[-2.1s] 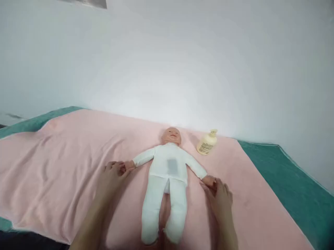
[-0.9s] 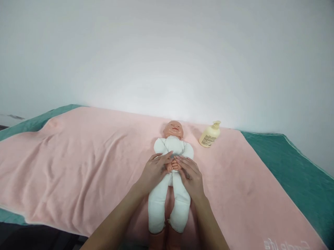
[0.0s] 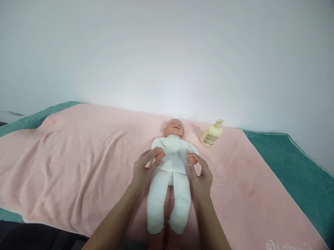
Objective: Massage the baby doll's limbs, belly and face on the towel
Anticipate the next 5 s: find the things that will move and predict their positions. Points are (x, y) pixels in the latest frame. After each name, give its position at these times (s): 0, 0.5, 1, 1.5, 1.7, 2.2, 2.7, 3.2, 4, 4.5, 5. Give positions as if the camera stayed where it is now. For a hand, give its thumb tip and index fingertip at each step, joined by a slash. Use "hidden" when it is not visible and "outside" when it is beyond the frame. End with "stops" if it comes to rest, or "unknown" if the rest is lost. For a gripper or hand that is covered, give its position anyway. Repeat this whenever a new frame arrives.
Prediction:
left hand: (160, 159)/(159, 150) (125, 148)/(127, 146) (142, 149)/(138, 145) (168, 162)/(173, 160) (169, 162)/(174, 162) (150, 153)/(145, 148) (129, 148)/(129, 149) (152, 156)/(151, 150) (167, 164)/(173, 160) (131, 147)/(130, 146) (130, 146)/(131, 146)
right hand: (191, 163)/(193, 154) (221, 161)/(220, 158) (210, 159)/(217, 156) (183, 166)/(181, 159) (182, 166)/(179, 161) (209, 160)/(217, 157) (218, 161)/(220, 162) (202, 161)/(209, 156) (183, 167)/(182, 161) (216, 160)/(219, 159) (216, 160)/(220, 158)

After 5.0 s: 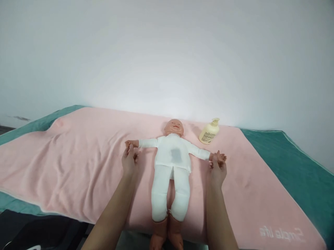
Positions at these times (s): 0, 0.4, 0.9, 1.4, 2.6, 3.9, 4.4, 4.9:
left hand: (134, 144)/(134, 143) (168, 160)/(171, 154) (168, 161)/(172, 154) (136, 143)/(137, 141) (169, 161)/(173, 155) (129, 144)/(133, 144) (147, 146)/(145, 143) (167, 162)/(172, 154)
right hand: (214, 155)/(217, 153) (184, 162)/(182, 154) (185, 163)/(180, 155) (203, 156)/(213, 151) (187, 160)/(186, 154) (214, 158)/(215, 157) (206, 157)/(214, 152) (183, 162)/(179, 155)

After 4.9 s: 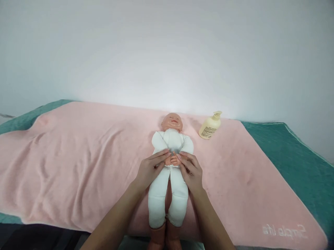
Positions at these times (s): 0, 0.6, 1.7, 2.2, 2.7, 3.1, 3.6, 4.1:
baby doll in white outfit: (171, 161) (170, 161) (171, 161) (172, 162) (171, 162) (171, 162) (173, 162) (172, 150)
left hand: (164, 162)/(170, 153) (145, 147)/(142, 141) (158, 155)/(156, 147) (166, 160)/(172, 155) (144, 147)/(141, 141) (133, 143)/(133, 141) (154, 119)/(155, 124) (156, 117)/(157, 125)
right hand: (182, 161)/(177, 155) (200, 155)/(206, 149) (191, 159)/(195, 150) (183, 162)/(179, 155) (205, 156)/(212, 151) (218, 155)/(216, 153) (208, 127)/(203, 126) (193, 122)/(189, 126)

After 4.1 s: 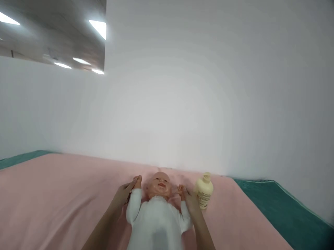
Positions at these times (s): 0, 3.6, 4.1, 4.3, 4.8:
baby doll in white outfit: (157, 235) (155, 214) (153, 224) stops
right hand: (181, 184)/(178, 188) (172, 189)/(172, 185) (177, 193)/(176, 190) (181, 197)/(180, 192) (195, 189)/(192, 185)

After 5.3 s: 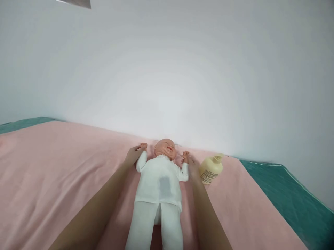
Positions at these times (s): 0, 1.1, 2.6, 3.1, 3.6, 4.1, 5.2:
left hand: (147, 146)/(146, 150) (124, 170)/(122, 160) (150, 144)/(146, 152) (148, 144)/(146, 143) (117, 195)/(117, 186) (117, 203)/(116, 193) (148, 144)/(148, 151)
right hand: (187, 153)/(182, 157) (195, 204)/(191, 188) unknown

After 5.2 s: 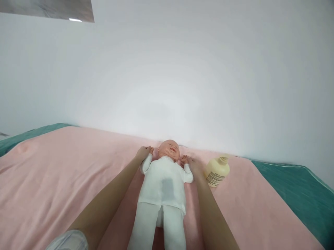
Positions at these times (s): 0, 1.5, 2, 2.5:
left hand: (152, 145)/(152, 153) (113, 173)/(112, 170) unknown
right hand: (188, 155)/(183, 160) (213, 197)/(212, 196) (215, 192)/(212, 190) (213, 192)/(211, 193)

